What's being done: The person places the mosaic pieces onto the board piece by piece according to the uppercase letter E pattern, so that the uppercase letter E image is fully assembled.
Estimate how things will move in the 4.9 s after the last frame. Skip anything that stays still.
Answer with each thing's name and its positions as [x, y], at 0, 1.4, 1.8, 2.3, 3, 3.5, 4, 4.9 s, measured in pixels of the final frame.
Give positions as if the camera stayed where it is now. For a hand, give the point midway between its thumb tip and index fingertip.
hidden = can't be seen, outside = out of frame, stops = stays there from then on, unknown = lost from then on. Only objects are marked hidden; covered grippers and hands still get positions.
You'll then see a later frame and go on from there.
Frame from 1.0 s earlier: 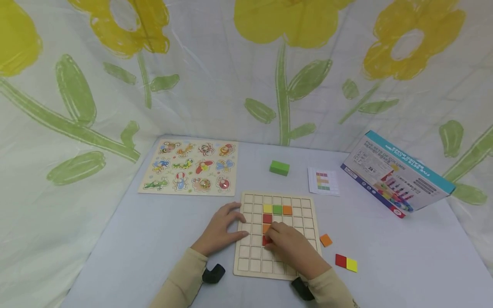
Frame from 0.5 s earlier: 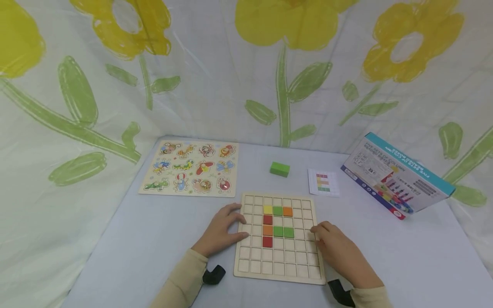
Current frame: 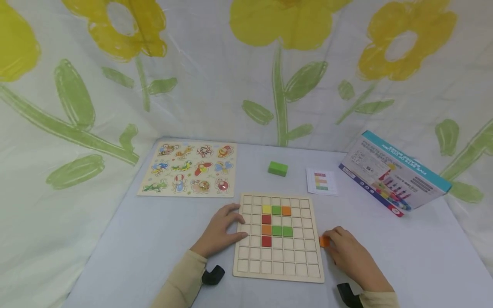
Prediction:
orange square mosaic tile: [324, 241] [268, 254] stops
yellow square mosaic tile: [351, 265] [351, 265] [351, 265] [351, 265] [351, 264] [350, 265] [342, 258] [281, 254]
right hand: [322, 244] [264, 258] [263, 259] [263, 259] [339, 270] [344, 271] [340, 267] [278, 260]

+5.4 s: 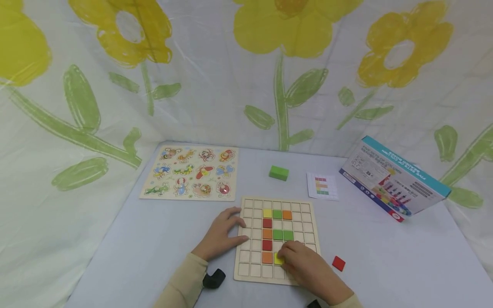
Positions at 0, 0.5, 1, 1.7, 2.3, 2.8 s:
red square mosaic tile: [339, 264] [339, 264] [338, 263] [338, 262] [328, 255] [295, 260]
right hand: [276, 263] [275, 263] [318, 262] [336, 272] [327, 265] [293, 267]

